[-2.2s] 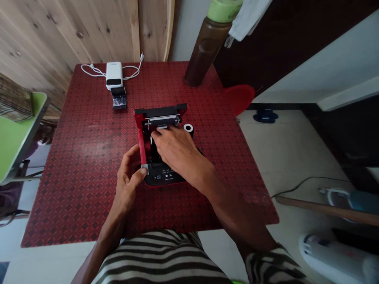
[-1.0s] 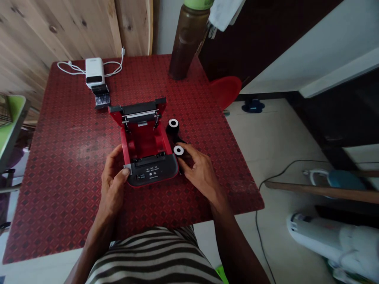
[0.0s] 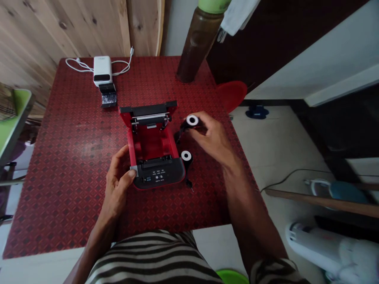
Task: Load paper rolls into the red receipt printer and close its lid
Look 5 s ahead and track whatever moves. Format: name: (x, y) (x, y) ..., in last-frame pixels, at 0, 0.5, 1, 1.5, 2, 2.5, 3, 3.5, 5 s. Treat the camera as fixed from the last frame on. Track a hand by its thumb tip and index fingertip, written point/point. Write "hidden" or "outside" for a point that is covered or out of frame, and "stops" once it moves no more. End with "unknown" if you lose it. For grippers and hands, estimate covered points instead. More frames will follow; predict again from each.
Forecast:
black paper roll with white ends: (191, 123) (150, 146) (150, 147) (147, 149) (150, 149) hidden hidden hidden (151, 148)
left hand: (133, 168)/(130, 147) (135, 168)/(130, 146) (134, 168)/(130, 146) (134, 167)/(130, 146) (109, 127)/(111, 110) (133, 145)/(124, 127) (137, 154)/(132, 136) (134, 161)/(130, 142) (137, 165)/(132, 142)
right hand: (187, 129)/(183, 123) (159, 144)/(150, 146) (153, 142)/(147, 146) (157, 157)/(147, 166) (160, 157)/(154, 167) (164, 163)/(156, 164) (164, 164)/(155, 163) (169, 172)/(162, 156) (165, 181)/(185, 154)

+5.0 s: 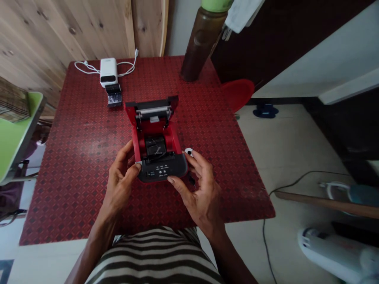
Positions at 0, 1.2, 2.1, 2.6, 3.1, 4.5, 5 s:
black paper roll with white ends: (189, 153) (189, 153) (189, 153) (189, 153) (189, 155) (150, 144) (150, 145)
black paper roll with white ends: (155, 145) (150, 142) (195, 118) (181, 127) stops
right hand: (169, 176)/(189, 150) (153, 139)/(148, 141) (188, 121)/(191, 114) (180, 136)/(178, 124) (187, 160)/(182, 153) (158, 141)/(148, 144) (154, 150)/(155, 158)

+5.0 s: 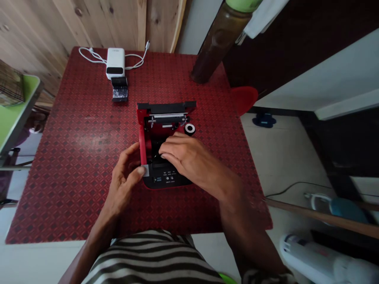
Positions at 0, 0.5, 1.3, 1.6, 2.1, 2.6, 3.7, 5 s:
black paper roll with white ends: (159, 149) (162, 149) hidden hidden hidden hidden (164, 151) (224, 153)
left hand: (141, 165)/(140, 144) (138, 114)/(146, 111) (149, 152)/(142, 132) (150, 152)/(143, 131) (144, 166)/(141, 144) (146, 163)/(143, 143) (143, 165)/(141, 143) (143, 164)/(141, 144)
right hand: (160, 153)/(160, 162) (174, 165)/(164, 165) (170, 166)/(160, 166) (171, 167)/(160, 165) (185, 179)/(195, 156) (186, 181)/(186, 159) (190, 164)/(188, 150) (211, 158)/(216, 144)

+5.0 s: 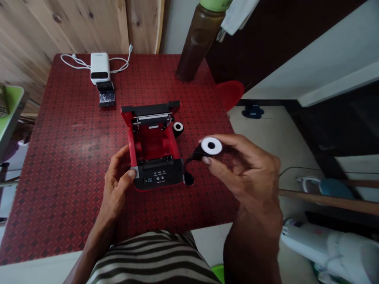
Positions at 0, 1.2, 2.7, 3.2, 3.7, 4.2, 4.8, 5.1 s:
black paper roll with white ends: (209, 148) (183, 156) stops
black paper roll with white ends: (178, 129) (178, 129) (200, 136) (151, 147) stops
right hand: (198, 155)/(200, 140) (191, 136)/(187, 127) (184, 146)/(182, 128) (159, 148)/(149, 152) (154, 142)/(147, 148) (150, 158)/(148, 165) (158, 158)/(152, 166) (158, 170)/(153, 171)

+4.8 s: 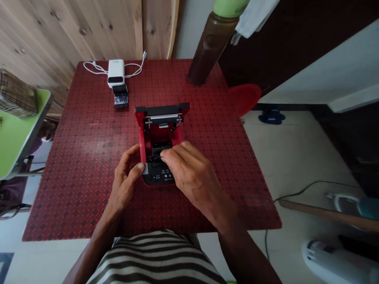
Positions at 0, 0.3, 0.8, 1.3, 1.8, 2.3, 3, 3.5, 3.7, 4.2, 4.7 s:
left hand: (144, 161)/(142, 146) (145, 160)/(143, 147) (138, 139)/(133, 127) (136, 117)/(151, 120) (151, 151)/(138, 128) (152, 156)/(143, 134) (147, 165)/(142, 144) stops
right hand: (167, 156)/(160, 163) (166, 168)/(161, 168) (174, 166)/(161, 167) (175, 166)/(164, 167) (174, 168)/(165, 168) (170, 168)/(164, 168) (183, 180)/(190, 160) (182, 180)/(189, 159) (182, 179)/(188, 158) (171, 157)/(164, 152) (165, 143)/(160, 150)

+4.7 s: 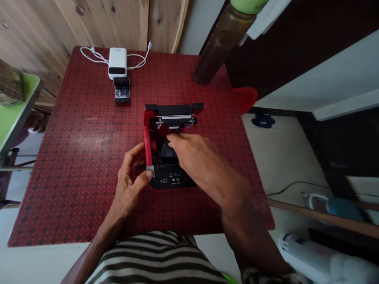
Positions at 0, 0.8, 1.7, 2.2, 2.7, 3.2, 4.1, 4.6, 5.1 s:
black paper roll with white ends: (202, 160) (202, 160) (202, 160) (202, 160) (202, 160) (201, 161) (242, 176) (220, 175) (223, 150)
black paper roll with white ends: (168, 148) (167, 149) (223, 130) (220, 126) (199, 139) (200, 139) (200, 139) (200, 139) hidden
right hand: (171, 144)/(165, 151) (169, 142)/(162, 148) (205, 143)/(208, 130) (203, 133)/(207, 127) (190, 144)/(185, 138) (203, 164)/(196, 157) (220, 181)/(205, 163) (197, 190)/(202, 167) (198, 146)/(199, 141)

